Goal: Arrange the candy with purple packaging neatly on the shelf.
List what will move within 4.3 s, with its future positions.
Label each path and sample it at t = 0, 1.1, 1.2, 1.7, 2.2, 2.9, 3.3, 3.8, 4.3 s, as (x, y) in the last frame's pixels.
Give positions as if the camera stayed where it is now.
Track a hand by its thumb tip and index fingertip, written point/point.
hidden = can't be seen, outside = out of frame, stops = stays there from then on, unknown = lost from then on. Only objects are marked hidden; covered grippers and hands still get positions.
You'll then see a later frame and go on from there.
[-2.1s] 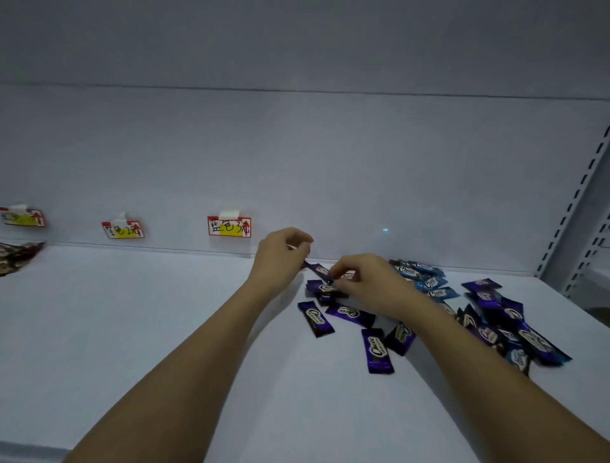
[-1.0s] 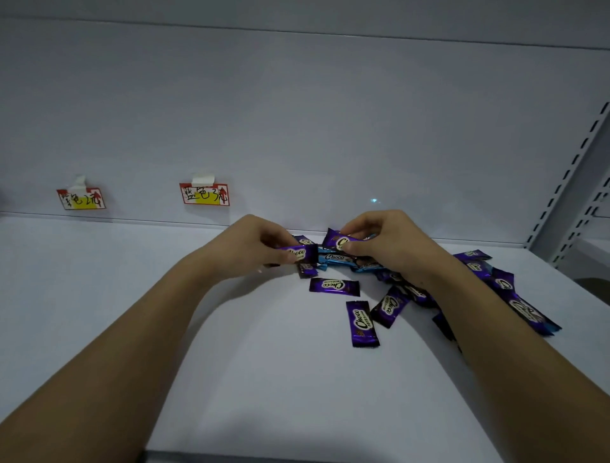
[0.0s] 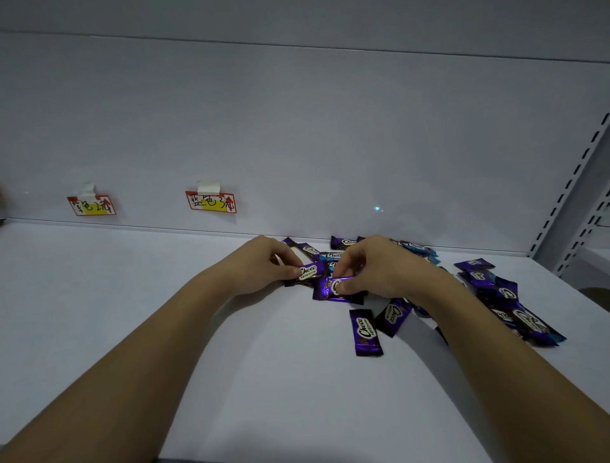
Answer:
purple candy packet: (309, 272) (257, 228) (233, 236) (60, 252) (72, 234) (62, 235) stops
purple candy packet: (335, 287) (309, 259) (294, 255) (117, 249) (98, 228) (101, 232) stops
purple candy packet: (338, 296) (308, 266) (295, 261) (126, 253) (106, 231) (114, 233) stops
left hand: (300, 268)/(304, 270) (251, 237)/(251, 226) (225, 245)/(225, 234) (45, 257)/(45, 245) (57, 231)/(55, 225) (118, 218)/(120, 214) (260, 237)/(258, 235) (275, 239)/(266, 238) (269, 253)/(266, 242)
right hand: (333, 287)/(334, 277) (308, 268)/(321, 275) (297, 262)/(302, 264) (127, 259)/(122, 255) (100, 229)/(110, 229) (156, 232)/(164, 238) (316, 237)/(312, 246) (369, 251)/(361, 253) (388, 276)/(382, 272)

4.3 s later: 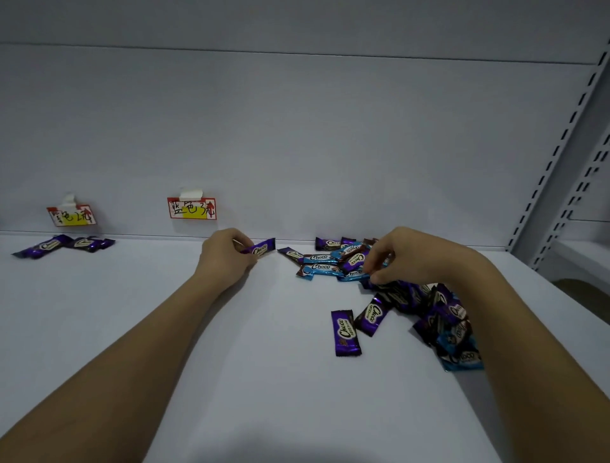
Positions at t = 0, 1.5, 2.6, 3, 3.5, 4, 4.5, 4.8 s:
purple candy packet: (261, 248) (350, 325) (298, 260) (304, 270) (304, 269) (298, 259) (190, 251) (90, 261)
purple candy packet: (346, 332) (346, 332) (303, 247) (305, 257) (303, 254) (297, 244) (181, 238) (78, 246)
purple candy packet: hidden (375, 293) (345, 291) (378, 325) (344, 299) (338, 279) (259, 252) (161, 256)
purple candy packet: (373, 314) (373, 314) (373, 314) (369, 311) (342, 293) (334, 275) (258, 248) (162, 253)
left hand: (254, 257)/(251, 247) (342, 323)/(364, 315) (291, 266)/(293, 255) (293, 275)/(294, 265) (293, 274)/(292, 263) (289, 263)/(293, 253) (178, 256)/(182, 245) (74, 263)/(74, 250)
right hand: (369, 277)/(363, 273) (381, 297)/(368, 289) (343, 294)/(349, 290) (378, 321)/(355, 307) (348, 300)/(346, 287) (340, 280)/(340, 274) (269, 261)/(261, 252) (173, 260)/(163, 254)

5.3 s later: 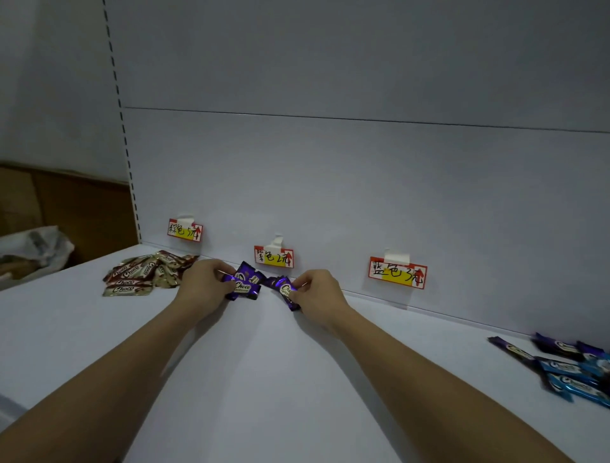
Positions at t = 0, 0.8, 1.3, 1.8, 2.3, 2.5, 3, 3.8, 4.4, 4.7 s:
purple candy packet: (513, 350) (513, 350) (513, 350) (523, 363) (517, 341) (572, 336) (582, 351) (581, 359) (588, 346) outside
purple candy packet: (559, 346) (559, 346) (559, 346) (554, 354) (595, 325) outside outside outside outside outside
purple candy packet: hidden hidden hidden hidden (541, 349) (541, 349) (541, 349) (541, 349) (533, 327) (546, 307)
left hand: (233, 283)/(233, 273) (350, 282)/(338, 276) (505, 327)/(513, 316) (526, 357)/(524, 349) (513, 339)/(516, 330) (563, 336)/(562, 324) (570, 351)/(568, 345) (567, 354)/(550, 335) (562, 343)/(553, 334) (589, 332)/(568, 319)
right hand: (290, 292)/(292, 289) (373, 303)/(368, 308) (584, 331)/(564, 324) (576, 363)/(558, 352) (593, 324)/(600, 322) outside outside outside outside outside

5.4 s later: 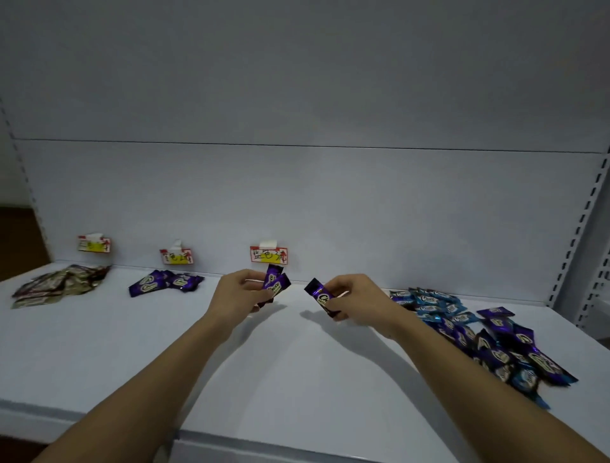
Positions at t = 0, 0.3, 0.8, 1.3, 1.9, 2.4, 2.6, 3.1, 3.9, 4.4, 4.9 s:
purple candy packet: (275, 284) (189, 293) (125, 286) (132, 284) (134, 288) hidden hidden hidden hidden hidden hidden
purple candy packet: (322, 297) (242, 302) (169, 288) (158, 289) (173, 284) hidden hidden hidden hidden hidden hidden
purple candy packet: (273, 276) (200, 284) (148, 282) hidden hidden hidden hidden hidden hidden hidden hidden
purple candy packet: (319, 293) (246, 298) (175, 286) hidden hidden hidden hidden hidden hidden hidden hidden
purple candy packet: hidden hidden hidden hidden hidden hidden hidden (471, 336) (445, 319) (442, 296) (466, 317)
purple candy packet: hidden hidden hidden hidden hidden hidden hidden (487, 341) (483, 289) (467, 323) (485, 298)
left hand: (272, 296)/(270, 282) (198, 302)/(192, 287) (137, 297)/(134, 287) (144, 284)/(139, 272) (277, 251)/(271, 253) (430, 300)/(437, 297) (458, 318)/(468, 316) (460, 333)/(464, 323) (435, 321)/(437, 301) (426, 298)/(424, 286) (449, 316)/(445, 312)
right hand: (329, 305)/(321, 299) (254, 307)/(249, 301) (180, 289)/(183, 285) (179, 275)/(180, 276) (294, 274)/(294, 278) (450, 281)/(443, 282) (468, 294)/(464, 297) (480, 340)/(470, 329) (493, 290)/(481, 283) (466, 324)/(459, 314) (478, 303)/(479, 299)

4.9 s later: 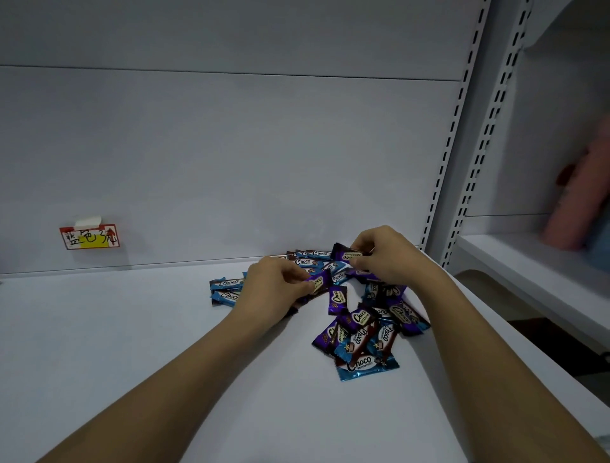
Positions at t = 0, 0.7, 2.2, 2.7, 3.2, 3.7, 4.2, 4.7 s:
purple candy packet: (316, 284) (309, 283) outside outside outside outside hidden hidden
purple candy packet: (349, 255) (337, 253) (49, 303) outside outside outside hidden hidden
left hand: (315, 281)/(312, 276) (311, 284)/(312, 267) outside outside outside (3, 273)/(7, 273) (243, 259)/(240, 271) (283, 279)/(269, 279)
right hand: (348, 259)/(349, 255) (339, 259)/(339, 256) (87, 306)/(79, 302) outside outside (29, 283)/(52, 294) (281, 253)/(289, 268) (321, 285)/(341, 283)

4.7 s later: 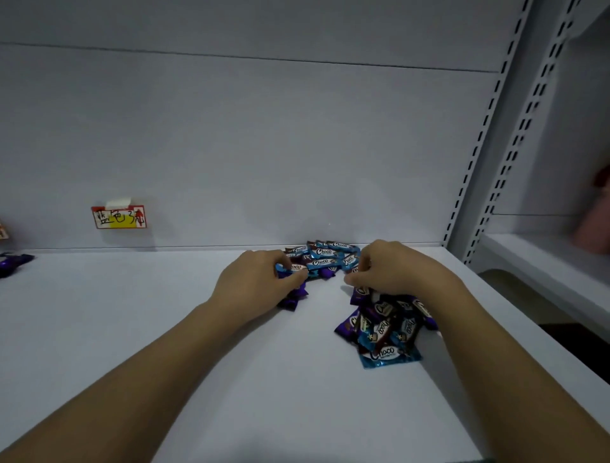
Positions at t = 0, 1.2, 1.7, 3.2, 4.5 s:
purple candy packet: (294, 289) (288, 289) (297, 297) (159, 262) outside
purple candy packet: (381, 308) (382, 312) (358, 280) (235, 253) outside
left hand: (306, 267)/(291, 267) (295, 286)/(284, 284) (302, 305)/(293, 292) (156, 267)/(154, 260) outside
right hand: (344, 276)/(363, 275) (387, 316)/(369, 302) (356, 280)/(351, 271) (247, 264)/(239, 261) outside

